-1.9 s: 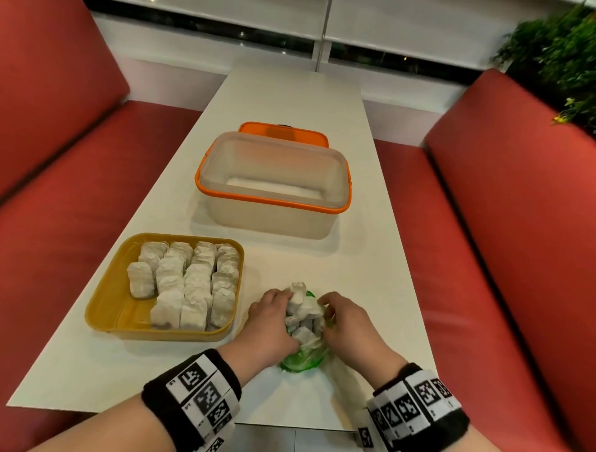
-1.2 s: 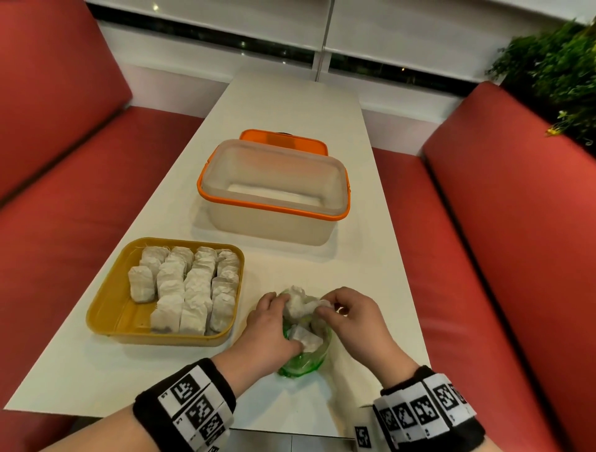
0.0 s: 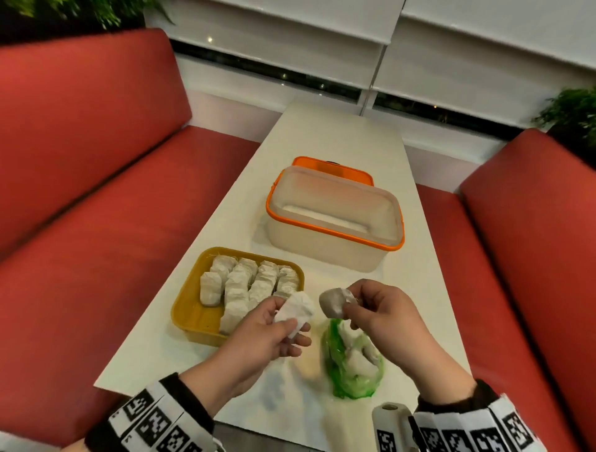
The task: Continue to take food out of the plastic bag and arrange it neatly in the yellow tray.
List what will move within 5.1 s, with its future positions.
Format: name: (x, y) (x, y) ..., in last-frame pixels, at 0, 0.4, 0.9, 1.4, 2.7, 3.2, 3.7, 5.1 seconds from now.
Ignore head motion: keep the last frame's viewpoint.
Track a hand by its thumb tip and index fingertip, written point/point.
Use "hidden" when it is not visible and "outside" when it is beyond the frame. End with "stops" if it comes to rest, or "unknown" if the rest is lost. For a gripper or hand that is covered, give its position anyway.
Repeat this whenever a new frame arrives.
white food packet: (335, 301) (244, 306) (203, 281) (211, 295) hidden (212, 284) stops
white food packet: (295, 310) (231, 304) (173, 288) (166, 294) (209, 301) stops
left hand: (297, 322)/(303, 308) (246, 309)/(253, 296) (167, 288)/(181, 284) (157, 296)/(172, 288) (169, 294)/(172, 286) (170, 295)/(175, 289) (277, 304)/(283, 301) (359, 361)/(335, 304)
right hand: (349, 308)/(347, 311) (249, 296)/(251, 301) (212, 260)/(208, 267) (218, 276)/(217, 281) (216, 281)/(217, 286) (218, 279)/(224, 284) (358, 314)/(354, 313) (370, 344)/(362, 345)

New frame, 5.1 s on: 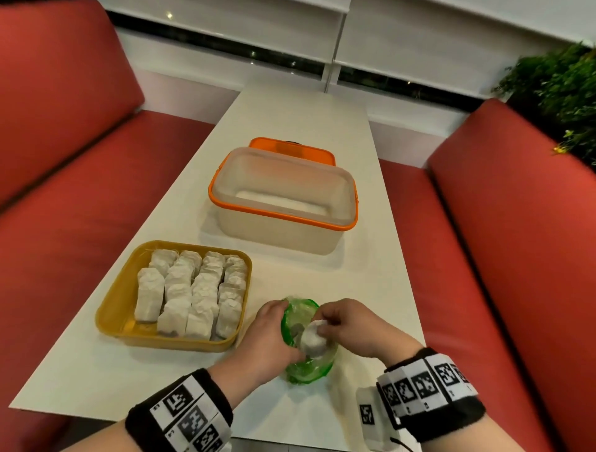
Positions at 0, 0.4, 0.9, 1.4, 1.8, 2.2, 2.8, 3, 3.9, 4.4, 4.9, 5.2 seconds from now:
white food packet: (314, 336) (306, 341) (320, 322) (332, 296) (331, 294) (340, 296) (292, 305) (251, 299) (145, 309) hidden hidden hidden
white food packet: hidden hidden (324, 344) (324, 317) (323, 313) (300, 305) (280, 327) (238, 327) (64, 303) (97, 289) (131, 310) (139, 318)
left hand: (309, 347)/(287, 291) (318, 346)/(288, 288) (310, 351)/(293, 289) (318, 331)/(322, 296) (323, 314)/(320, 312) (303, 278)/(303, 286) (298, 316)/(302, 297) (259, 305)/(263, 292) (69, 297)/(79, 294) (109, 301)/(104, 296) (92, 304)/(85, 301) (91, 308)/(83, 304)
right hand: (321, 329)/(312, 330) (313, 333)/(306, 335) (326, 317)/(329, 324) (332, 299)/(323, 299) (328, 301)/(324, 304) (343, 300)/(338, 299) (303, 296)/(306, 302) (261, 289)/(263, 297) (139, 291)/(142, 294) (91, 302)/(90, 283) (132, 303)/(138, 301) (139, 321)/(152, 312)

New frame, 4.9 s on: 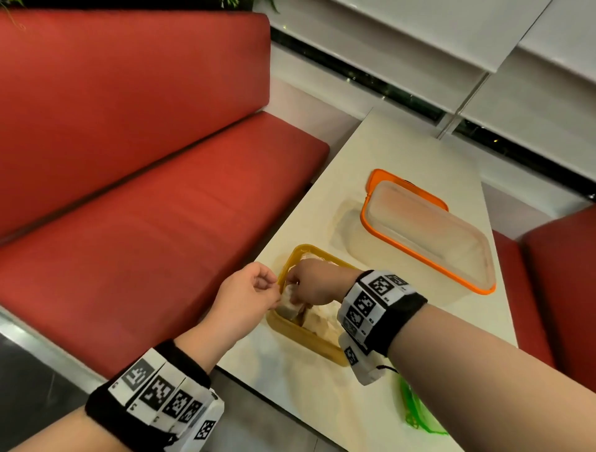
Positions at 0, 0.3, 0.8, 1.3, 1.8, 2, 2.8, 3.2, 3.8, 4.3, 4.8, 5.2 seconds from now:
green plastic bag: (419, 410) (419, 410) (419, 410) (419, 410) (419, 410) (419, 410) (429, 376) (415, 383) (418, 390) (425, 389) (432, 403) (432, 403)
white food packet: hidden hidden hidden hidden hidden hidden (486, 375) (486, 375) (471, 379) (500, 378) (550, 395) (547, 382)
white food packet: hidden hidden hidden hidden hidden hidden (459, 387) (459, 387) (459, 387) (455, 382) (488, 382) (448, 370)
left hand: (277, 288)/(277, 285) (276, 291)/(277, 287) (274, 291)/(278, 286) (278, 284)/(280, 281) (371, 325)/(376, 322) (431, 377)/(440, 374) (436, 402)/(419, 332) (417, 411)/(405, 343) (417, 412)/(403, 345) (425, 410)/(408, 345) (476, 385)/(472, 366) (433, 367)/(433, 348)
right hand: (295, 296)/(295, 295) (289, 312)/(296, 307) (291, 301)/(302, 301) (315, 284)/(328, 280) (468, 389)/(469, 386) (450, 396)/(460, 390) (457, 398)/(450, 375) (442, 395)/(443, 373) (440, 382)/(433, 358) (458, 369)/(464, 379) (482, 380)/(476, 379) (474, 373)/(481, 368)

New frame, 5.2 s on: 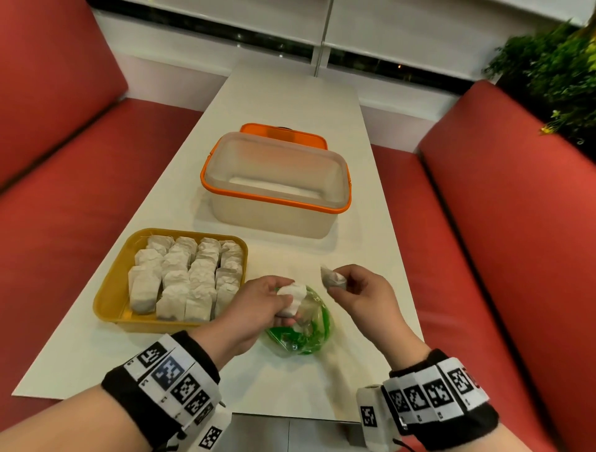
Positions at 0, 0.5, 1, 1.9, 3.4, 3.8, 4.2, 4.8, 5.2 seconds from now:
white food packet: (332, 278) (283, 283) (251, 297) (105, 292) hidden hidden hidden hidden hidden
white food packet: (291, 298) (284, 302) (250, 315) (61, 292) (99, 285) (124, 296) (127, 297) (131, 299) (134, 301)
left hand: (292, 300)/(295, 281) (291, 293)/(286, 257) (272, 314)/(264, 248) (83, 290)/(88, 275) (88, 301)/(85, 285) (86, 300)/(85, 289) (88, 302)/(87, 289) (88, 304)/(86, 289) (90, 299)/(89, 284)
right hand: (327, 289)/(328, 283) (290, 296)/(280, 293) (260, 305)/(263, 296) (132, 268)/(132, 273) (119, 268)/(117, 274) (132, 299)/(133, 297) (136, 300)/(148, 303) (136, 293)/(139, 295) (126, 291)/(137, 272)

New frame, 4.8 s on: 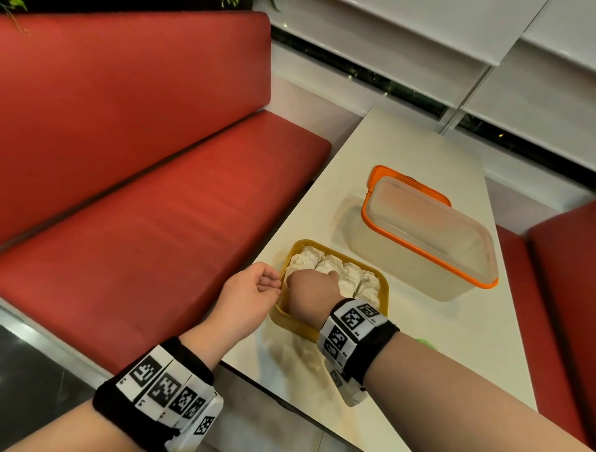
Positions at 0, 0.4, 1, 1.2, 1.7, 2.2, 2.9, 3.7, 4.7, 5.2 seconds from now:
green plastic bag: (426, 344) (426, 344) (426, 344) (426, 344) (432, 387) (428, 386) (410, 385) (405, 385) (399, 393) (399, 393)
white food packet: hidden hidden hidden hidden hidden hidden hidden hidden (473, 376) (461, 349)
white food packet: hidden hidden hidden hidden hidden hidden hidden hidden (447, 346) (451, 361)
left hand: (273, 293)/(282, 282) (279, 290)/(286, 279) (401, 339)/(413, 334) (439, 383)/(457, 386) (422, 394)/(425, 345) (429, 406)/(419, 345) (415, 402)/(409, 361) (423, 410)/(412, 368) (444, 343)/(454, 355) (461, 342)/(469, 364)
right hand: (293, 294)/(293, 296) (298, 292)/(310, 279) (455, 378)/(463, 378) (441, 390)/(454, 363) (434, 401)/(437, 361) (448, 385)/(447, 359) (426, 395)/(418, 370) (427, 376)/(425, 373) (481, 376)/(481, 373) (475, 367)/(469, 358)

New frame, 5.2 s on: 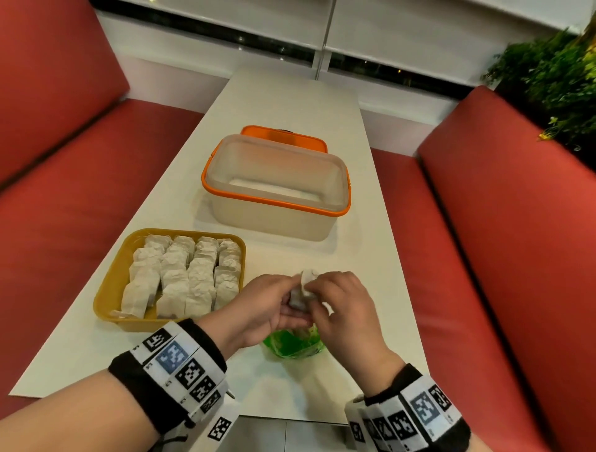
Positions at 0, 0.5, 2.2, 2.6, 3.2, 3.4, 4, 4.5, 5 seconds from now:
white food packet: (308, 282) (292, 289) hidden hidden hidden (129, 297) stops
white food packet: (298, 297) (286, 311) (73, 281) (68, 280) (68, 280) (71, 280) (93, 275) (118, 301) (112, 308)
left hand: (302, 276)/(315, 293) (295, 305)/(303, 275) (81, 274)/(100, 282) (81, 272)/(99, 275) (83, 273)/(99, 274) (89, 280)/(103, 269) (115, 276)/(105, 258) (82, 280)/(77, 276) (101, 273)/(100, 268)
right hand: (311, 296)/(308, 289) (292, 293)/(295, 268) (132, 300)/(136, 288) (130, 304)/(139, 291) (133, 293)/(141, 292) (132, 299)/(146, 274) (116, 258)/(114, 262) (132, 283)/(135, 285) (155, 243)/(160, 248)

